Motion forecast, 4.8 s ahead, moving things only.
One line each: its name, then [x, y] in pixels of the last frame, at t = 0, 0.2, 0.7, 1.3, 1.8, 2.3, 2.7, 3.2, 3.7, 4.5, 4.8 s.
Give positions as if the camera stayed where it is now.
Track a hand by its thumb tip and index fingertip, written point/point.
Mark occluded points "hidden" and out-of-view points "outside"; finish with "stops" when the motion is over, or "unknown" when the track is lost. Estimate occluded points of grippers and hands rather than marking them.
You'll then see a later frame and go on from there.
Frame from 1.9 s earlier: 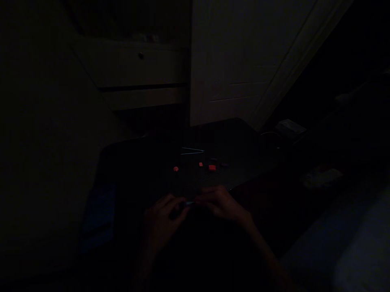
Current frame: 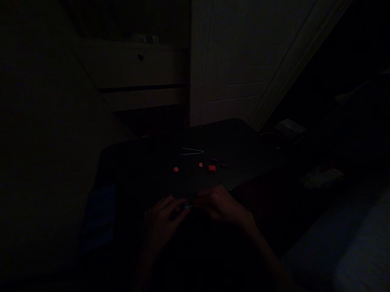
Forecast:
right hand: [199, 206]/[196, 212] [198, 204]/[193, 208] [197, 201]/[192, 204] [195, 203]/[191, 205] [198, 203]/[193, 206] [199, 203]/[194, 205] [199, 203]/[194, 205] [198, 203]/[192, 205] [194, 203]/[190, 203] [195, 205]/[190, 210] [197, 207]/[190, 210]

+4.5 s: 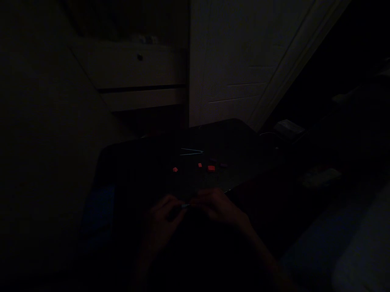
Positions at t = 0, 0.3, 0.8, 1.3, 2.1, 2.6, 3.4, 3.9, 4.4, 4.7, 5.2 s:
right hand: [194, 205]/[189, 209] [196, 207]/[189, 210] [195, 206]/[189, 210] [197, 205]/[190, 208] [196, 204]/[189, 208] [192, 200]/[188, 202] [193, 201]/[189, 203] [195, 203]/[191, 205] [197, 205]/[196, 211] [195, 202]/[190, 206] [194, 200]/[188, 202]

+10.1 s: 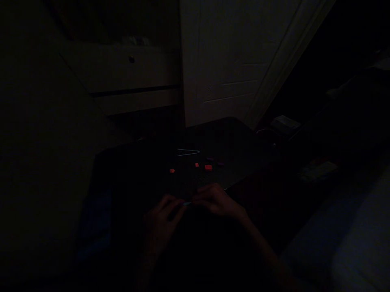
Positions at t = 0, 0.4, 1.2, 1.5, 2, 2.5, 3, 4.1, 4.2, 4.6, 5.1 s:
small blue and purple block assembly: [186, 204] [186, 202] [187, 200] [186, 198] [184, 200] [187, 197] [183, 199] [181, 204] [181, 205] [185, 206] [181, 220]
left hand: [183, 203]/[184, 202] [183, 204]/[184, 202] [182, 204]/[183, 204] [180, 203]/[181, 200] [180, 202]/[180, 200] [180, 202]/[180, 198] [179, 203]/[178, 199] [176, 208]/[175, 202] [178, 208]/[175, 203] [180, 210]/[177, 209] [182, 221]/[179, 216]
right hand: [193, 202]/[189, 206] [193, 200]/[188, 202] [192, 198]/[188, 200] [191, 196]/[187, 199] [190, 203]/[186, 204] [193, 199]/[188, 202] [188, 205]/[182, 206] [189, 208]/[181, 205] [188, 208]/[181, 206] [195, 208]/[186, 204] [198, 221]/[186, 224]

